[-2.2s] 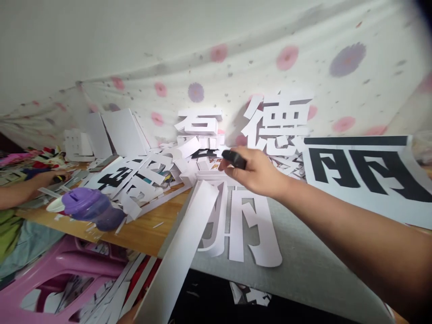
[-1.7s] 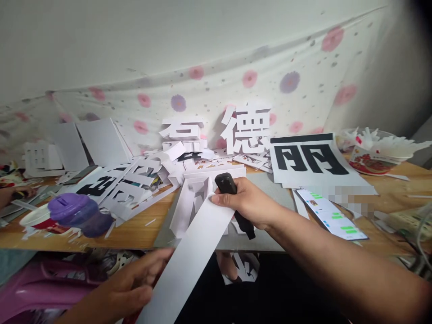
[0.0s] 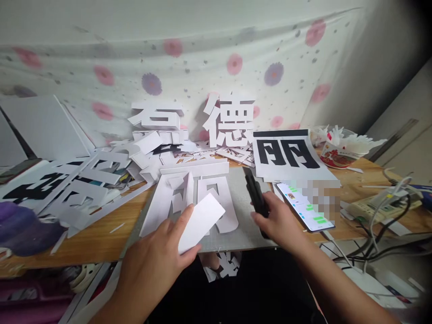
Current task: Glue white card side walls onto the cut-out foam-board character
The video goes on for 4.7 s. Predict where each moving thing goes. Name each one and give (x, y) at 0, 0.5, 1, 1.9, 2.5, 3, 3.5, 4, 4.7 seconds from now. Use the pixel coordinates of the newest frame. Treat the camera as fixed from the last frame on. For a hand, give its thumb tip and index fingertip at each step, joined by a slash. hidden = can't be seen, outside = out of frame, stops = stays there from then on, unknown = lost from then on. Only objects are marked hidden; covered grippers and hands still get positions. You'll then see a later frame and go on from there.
long white card strip: (193, 229) (189, 226) (190, 227) (172, 219) (186, 255) (169, 254) hidden hidden (175, 150)
black utility knife: (257, 200) (224, 223) (224, 224) (249, 209) (254, 205) stops
small white card piece: hidden hidden hidden hidden hidden hidden (237, 198) (237, 200) (226, 200)
left hand: (186, 239)/(190, 208) (183, 234)/(188, 203) (180, 237)/(189, 206) (169, 225)/(169, 195) (184, 254)/(186, 223) (164, 265)/(157, 229) unknown
right hand: (255, 213)/(253, 209) (235, 245)/(221, 206) (236, 248)/(222, 209) (258, 224)/(246, 200) (207, 202)/(209, 223) (211, 200)/(212, 220) (232, 195)/(232, 203) (234, 205)/(233, 205) (228, 207)/(223, 196)

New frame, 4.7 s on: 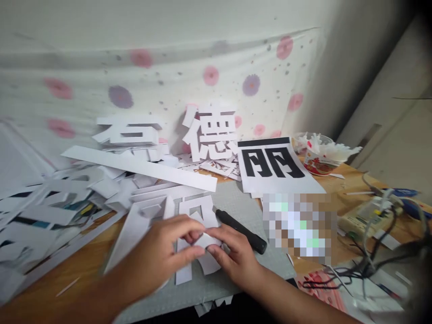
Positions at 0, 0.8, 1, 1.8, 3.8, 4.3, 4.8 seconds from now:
small white card piece: (206, 240) (133, 216) (137, 216) (142, 215) hidden hidden (142, 223)
blue hot glue gun: (408, 202) hidden hidden hidden outside (359, 137) (180, 206)
left hand: (197, 238)/(202, 230) (134, 218)/(130, 217) (137, 219)/(133, 218) (143, 215)/(136, 217) unknown
right hand: (210, 249)/(203, 235) (201, 248)/(190, 244) (205, 245)/(194, 242) (206, 250)/(194, 249) outside (334, 183)/(310, 163) (158, 220)/(166, 220)

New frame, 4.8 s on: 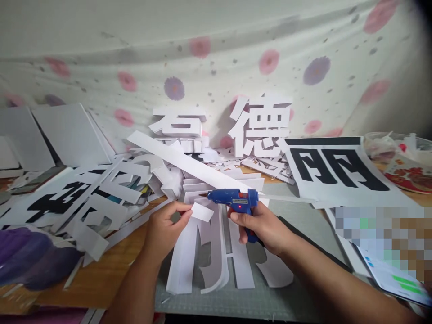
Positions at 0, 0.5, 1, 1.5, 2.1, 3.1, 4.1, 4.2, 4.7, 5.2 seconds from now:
small white card piece: (202, 212) (202, 220) (201, 222) (198, 222) (193, 220) (190, 218) (184, 208) (185, 207) (189, 209) (189, 209)
blue hot glue gun: (236, 201) (238, 210) (238, 210) (239, 211) (238, 214) (238, 216) (241, 219) (245, 218) (251, 217) (251, 219)
left hand: (189, 210)/(191, 210) (189, 215)/(189, 216) (189, 215)/(189, 216) (187, 214)/(187, 215) (181, 212)/(180, 211) (178, 211)/(177, 210) (174, 205)/(169, 203) (176, 206)/(170, 203) (182, 210)/(176, 207) (182, 209)/(176, 207)
right hand: (228, 214)/(230, 214) (229, 223)/(233, 226) (229, 225)/(232, 227) (228, 225)/(230, 230) (228, 230)/(230, 234) (229, 230)/(242, 246) (231, 234)/(233, 241) (233, 235)/(231, 236) (234, 231)/(235, 238) (235, 232)/(240, 243)

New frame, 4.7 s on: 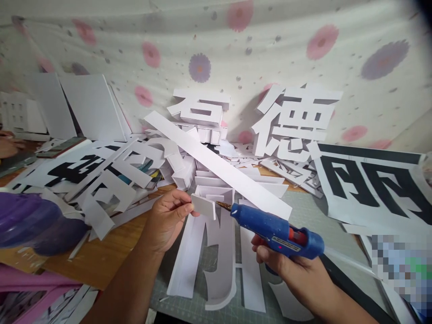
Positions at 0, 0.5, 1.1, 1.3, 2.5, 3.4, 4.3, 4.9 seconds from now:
small white card piece: (203, 207) (203, 207) (198, 202) (197, 201) (203, 202) (204, 202) stops
blue hot glue gun: (279, 234) (278, 235) (272, 238) (269, 238) (286, 216) stops
left hand: (195, 207)/(189, 202) (196, 206)/(189, 202) (191, 203)/(185, 198) (189, 202)/(183, 197) (198, 202)/(199, 206) (203, 202)/(200, 206) (204, 204)/(206, 210) (203, 203)/(205, 206)
right hand: (257, 247)/(254, 253) (257, 248)/(258, 260) (255, 256)/(249, 254) (254, 254)/(248, 247) (268, 227)/(260, 228) (271, 228)/(267, 236) (273, 229)/(271, 240) (275, 231)/(276, 244)

